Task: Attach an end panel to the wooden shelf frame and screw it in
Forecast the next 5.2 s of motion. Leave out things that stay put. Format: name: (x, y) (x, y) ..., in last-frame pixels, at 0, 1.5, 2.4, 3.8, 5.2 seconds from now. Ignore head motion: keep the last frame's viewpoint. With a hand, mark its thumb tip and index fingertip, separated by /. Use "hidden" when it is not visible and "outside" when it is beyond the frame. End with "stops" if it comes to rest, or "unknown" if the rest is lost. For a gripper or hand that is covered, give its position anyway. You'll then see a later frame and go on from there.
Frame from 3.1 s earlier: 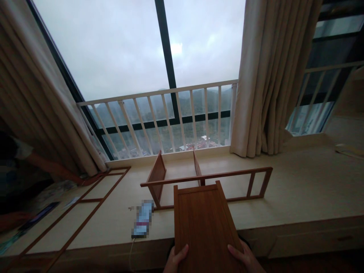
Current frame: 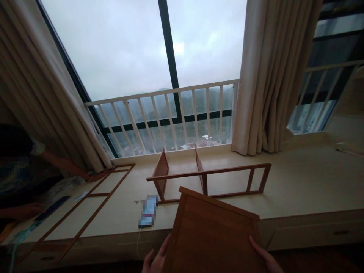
left hand: (160, 239)/(172, 234) (186, 223)/(188, 221) (189, 225)/(189, 221) (187, 228)/(187, 223) (185, 224)/(186, 223)
right hand: (252, 240)/(240, 241) (234, 222)/(228, 226) (234, 223)/(228, 228) (235, 223)/(229, 225) (236, 224)/(231, 225)

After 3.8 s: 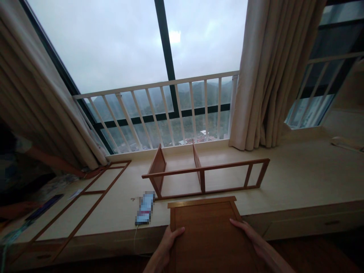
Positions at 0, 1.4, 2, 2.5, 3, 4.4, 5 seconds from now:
left hand: (184, 227)/(184, 221) (182, 223)/(183, 222) (177, 227)/(177, 228) (174, 229)/(173, 235) (175, 234)/(174, 240) (173, 233)/(169, 235) (172, 215)/(170, 214)
right hand: (233, 221)/(227, 222) (234, 222)/(228, 222) (235, 220)/(230, 220) (247, 227)/(241, 227) (247, 231)/(243, 230) (248, 229)/(243, 222) (273, 233)/(268, 233)

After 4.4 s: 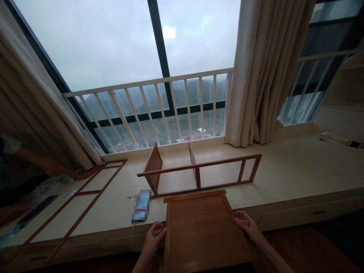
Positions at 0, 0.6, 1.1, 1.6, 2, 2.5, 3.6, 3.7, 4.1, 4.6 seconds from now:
brown wooden end panel: (201, 229) (202, 230) (202, 231) (204, 234) (201, 236) (201, 230) (202, 233) (202, 233) (202, 234) (205, 240)
left hand: (168, 227)/(164, 230) (166, 211)/(165, 209) (190, 196)/(190, 194) (178, 211)/(177, 214) (172, 233)/(172, 244) (176, 221)/(175, 230) (177, 217)/(176, 221) (170, 222)/(173, 226) (169, 238)/(176, 229) (170, 235)/(177, 228)
right hand: (239, 220)/(235, 215) (263, 223)/(259, 224) unknown

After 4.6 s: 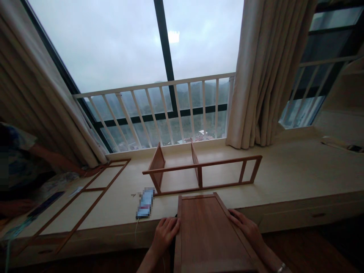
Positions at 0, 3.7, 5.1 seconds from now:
brown wooden end panel: (208, 234) (204, 209) (204, 226)
left hand: (175, 227)/(182, 222) (183, 203)/(183, 206) unknown
right hand: (239, 227)/(229, 218) (228, 198)/(226, 204) (231, 211)/(225, 215)

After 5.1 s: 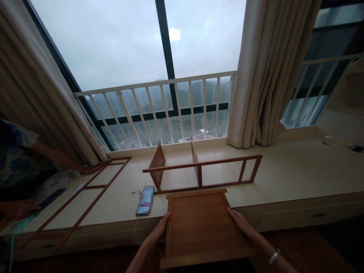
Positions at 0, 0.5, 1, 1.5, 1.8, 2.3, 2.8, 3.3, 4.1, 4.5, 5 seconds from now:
brown wooden end panel: (202, 224) (202, 225) (200, 215) (198, 216) (203, 226) (204, 232) stops
wooden shelf frame with two panels attached: (199, 168) (199, 168) (199, 168) (199, 168) (199, 168) (199, 168) (199, 168) (199, 168) (196, 160) (191, 159) (183, 160)
right hand: (229, 209)/(224, 213) (235, 216)/(233, 220) (238, 209)/(233, 209) (238, 211)/(234, 211) (239, 218)/(237, 221) (237, 225)/(236, 228) (254, 210)/(250, 209) (234, 166)/(233, 156) (224, 157)/(222, 151) (217, 155)/(215, 151) (208, 156)/(206, 151)

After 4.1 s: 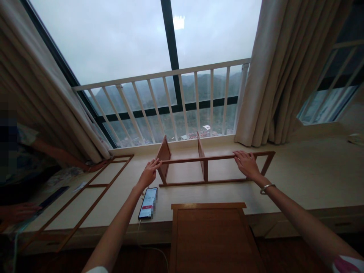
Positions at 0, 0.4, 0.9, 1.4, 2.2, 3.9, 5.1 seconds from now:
brown wooden end panel: (213, 240) (213, 240) (213, 240) (213, 240) (213, 240) (225, 256) outside
wooden shelf frame with two panels attached: (205, 162) (199, 161) (190, 162) (183, 163) (183, 164) (186, 168) (186, 168)
left hand: (154, 171)/(162, 162) (149, 169)/(157, 160) (140, 169)/(148, 161) (134, 170)/(141, 162) (139, 171)/(141, 163) outside (197, 247)/(196, 250)
right hand: (238, 159)/(235, 152) (230, 157)/(227, 152) (218, 158)/(216, 152) (211, 160)/(208, 153) (205, 173)/(203, 162) (234, 228)/(235, 225) outside/(260, 265)

